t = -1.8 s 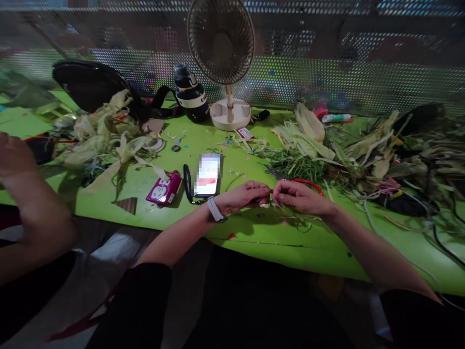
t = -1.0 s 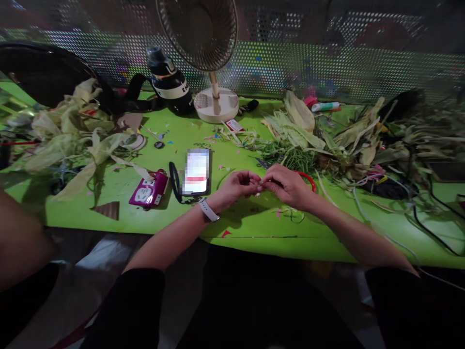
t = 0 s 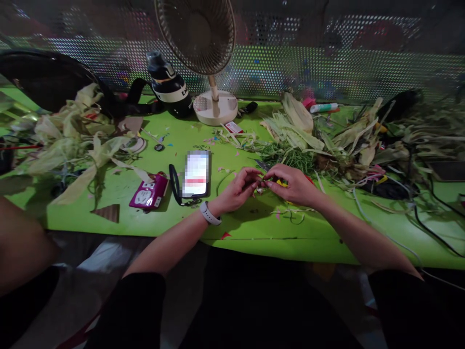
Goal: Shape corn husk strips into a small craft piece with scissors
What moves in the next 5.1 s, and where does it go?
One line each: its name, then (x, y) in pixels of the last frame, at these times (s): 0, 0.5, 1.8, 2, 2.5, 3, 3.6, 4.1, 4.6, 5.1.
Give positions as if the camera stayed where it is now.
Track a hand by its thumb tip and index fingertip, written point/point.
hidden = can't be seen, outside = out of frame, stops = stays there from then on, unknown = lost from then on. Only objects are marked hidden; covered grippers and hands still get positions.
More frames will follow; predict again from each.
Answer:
small corn husk craft piece: (260, 184) (264, 188) (264, 193) (263, 192) (267, 192) (261, 197) (262, 194) (262, 196) (269, 192) (263, 192)
left hand: (262, 187)/(261, 176) (263, 189)/(260, 177) (266, 198)/(260, 186) (265, 195)/(259, 186) (264, 194)/(262, 190) (267, 200)/(260, 196) (266, 197)/(264, 195) (267, 197)/(260, 194) (266, 194)/(264, 194) (263, 189)/(258, 188)
right hand: (267, 184)/(264, 183) (269, 183)/(266, 185) (261, 189)/(268, 195) (263, 184)/(270, 191) (265, 182)/(271, 184) (254, 195)/(258, 192) (258, 189)/(272, 196) (258, 189)/(263, 194) (268, 183)/(263, 184) (268, 192)/(260, 190)

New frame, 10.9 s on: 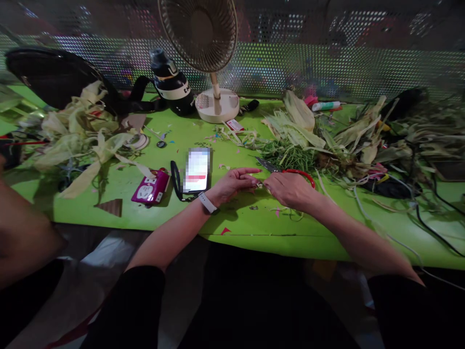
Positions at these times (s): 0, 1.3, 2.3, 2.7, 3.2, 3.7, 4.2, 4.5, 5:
left hand: (257, 182)/(259, 172) (258, 190)/(260, 173) (254, 183)/(257, 178) (255, 177)/(254, 172) (261, 188)/(256, 182) (261, 188)/(256, 187) (258, 179)/(252, 178) (254, 174)/(249, 175) (260, 185)/(263, 167)
right hand: (268, 184)/(269, 188) (261, 192)/(256, 186) (260, 187)/(256, 184) (262, 184)/(260, 184) (263, 182)/(262, 183) (263, 178)/(263, 178) (270, 174)/(271, 177) (273, 173)/(276, 176) (265, 183)/(266, 183)

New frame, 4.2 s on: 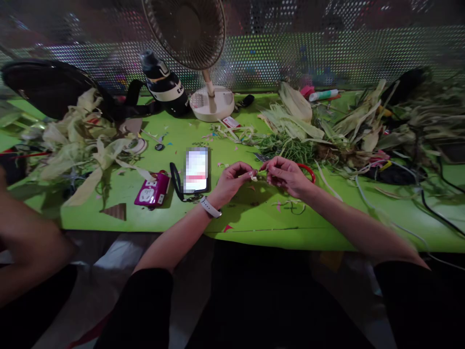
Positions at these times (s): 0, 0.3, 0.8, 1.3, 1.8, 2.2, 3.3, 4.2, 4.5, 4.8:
small corn husk craft piece: (258, 174) (256, 173) (257, 183) (257, 184) (255, 183) (259, 182) (264, 186) (267, 187) (262, 189) (261, 191)
left hand: (256, 174)/(251, 174) (252, 170)/(248, 171) (259, 181)/(261, 162) (259, 180)/(260, 166) (260, 180)/(259, 169) (257, 176)/(259, 173) (260, 186)/(259, 184) (262, 192)/(259, 190) stops
right hand: (268, 169)/(270, 171) (271, 168)/(274, 170) (263, 178)/(265, 178) (260, 187)/(259, 182) (261, 186)/(258, 186) (263, 184)/(262, 186) (262, 177)/(263, 174) (268, 180)/(263, 178) (266, 187)/(259, 185) (266, 185)/(263, 187)

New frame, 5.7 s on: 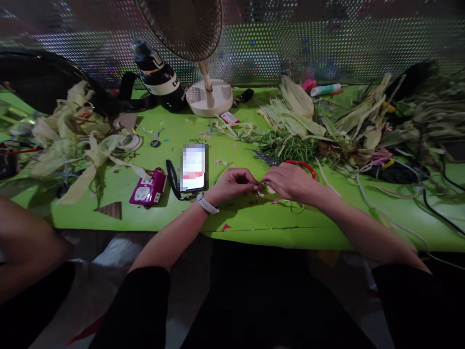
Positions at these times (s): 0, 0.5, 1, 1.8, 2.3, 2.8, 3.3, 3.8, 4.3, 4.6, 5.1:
small corn husk craft piece: (262, 188) (262, 187) (261, 185) (261, 185) (259, 179) (257, 182) (257, 180) (259, 178) (259, 178) (261, 177) (256, 173)
left hand: (261, 189)/(254, 187) (261, 188)/(254, 187) (258, 182)/(252, 182) (258, 184)/(253, 176) (256, 184)/(251, 172) (255, 180)/(247, 170) (252, 183)/(250, 180) (253, 186)/(253, 186) (252, 187)/(255, 187) (253, 185)/(256, 182) (251, 180)/(256, 173)
right hand: (266, 183)/(262, 183) (265, 184)/(263, 185) (267, 183)/(265, 185) (266, 192)/(259, 181) (263, 184)/(258, 182) (262, 186)/(256, 182) (262, 185)/(257, 180) (260, 178)/(255, 179) (260, 179)/(257, 179) (263, 173)/(261, 176) (274, 172)/(275, 175)

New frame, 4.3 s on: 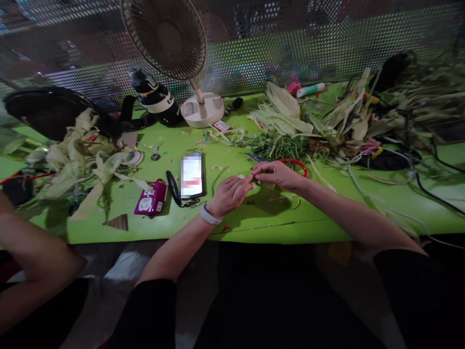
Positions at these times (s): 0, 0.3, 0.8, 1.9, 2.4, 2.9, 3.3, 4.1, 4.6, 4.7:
small corn husk craft piece: (254, 178) (255, 178) (250, 174) (237, 177) (250, 182) (251, 182) (251, 182) (247, 173) (243, 173) (245, 176)
left hand: (248, 188)/(251, 188) (249, 186)/(251, 183) (246, 181)/(249, 174) (235, 162)/(236, 164) (248, 173)/(245, 185) (251, 181)/(254, 196) (252, 182)/(250, 196) (248, 179)/(240, 188) (245, 172)/(241, 183) (248, 173)/(244, 184)
right hand: (254, 179)/(252, 180) (257, 174)/(255, 176) (267, 172)/(268, 174) (249, 201)/(245, 194) (251, 185)/(254, 185) (253, 179)/(253, 178) (253, 180)/(251, 179) (258, 178)/(254, 178) (265, 175)/(258, 181) (265, 178)/(258, 183)

